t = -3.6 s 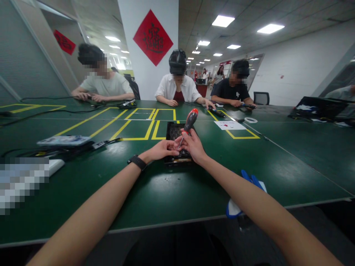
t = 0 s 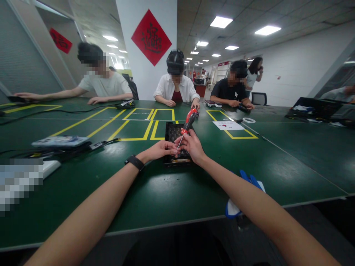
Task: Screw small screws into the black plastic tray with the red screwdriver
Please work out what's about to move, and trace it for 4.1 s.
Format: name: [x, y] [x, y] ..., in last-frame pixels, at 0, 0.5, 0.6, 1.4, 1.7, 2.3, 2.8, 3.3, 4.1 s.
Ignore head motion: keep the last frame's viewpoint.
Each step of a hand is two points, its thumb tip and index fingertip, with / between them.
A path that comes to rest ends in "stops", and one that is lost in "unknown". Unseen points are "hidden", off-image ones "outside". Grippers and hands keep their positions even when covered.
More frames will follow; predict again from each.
red and black screwdriver: [187, 126] [187, 127] [186, 127] [196, 126] [201, 129] [201, 134] [200, 138] stops
left hand: [177, 153]/[178, 154] [177, 154]/[176, 154] [177, 153]/[177, 154] [176, 143]/[179, 147] [166, 142]/[170, 140] [168, 146]/[169, 150] stops
right hand: [184, 133]/[182, 130] [186, 132]/[183, 131] [187, 131]/[183, 131] [197, 125]/[190, 126] [201, 131]/[201, 134] [193, 141]/[189, 138] [190, 147]/[186, 146] [188, 150]/[185, 149] [185, 159]/[181, 158]

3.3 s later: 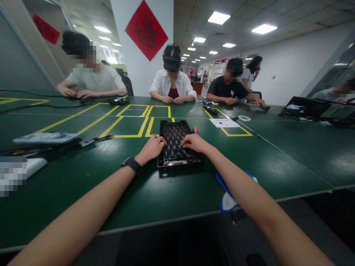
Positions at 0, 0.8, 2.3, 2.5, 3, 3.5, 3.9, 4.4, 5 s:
right hand: [184, 147]/[181, 146] [181, 156]/[176, 154] [181, 157]/[179, 155] [184, 158]/[178, 156] stops

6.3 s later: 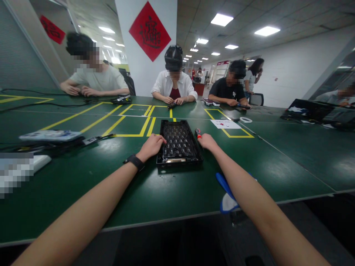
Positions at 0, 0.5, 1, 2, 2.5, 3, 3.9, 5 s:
red and black screwdriver: [199, 136] [188, 122] [186, 121] [186, 120] [185, 120] [186, 121] [188, 119] [191, 121]
left hand: [162, 139]/[165, 144] [175, 140]/[173, 141] [180, 146]/[180, 149] [183, 147]/[180, 147] [181, 148]/[182, 149] [183, 151]/[180, 150] [181, 145]/[180, 148] [183, 148]/[179, 148]
right hand: [197, 138]/[199, 141] [183, 129]/[182, 133] [181, 131]/[181, 134] [182, 133]/[179, 130] [183, 131]/[177, 132] [182, 133]/[179, 132] [187, 126]/[184, 125] [191, 125]/[185, 123]

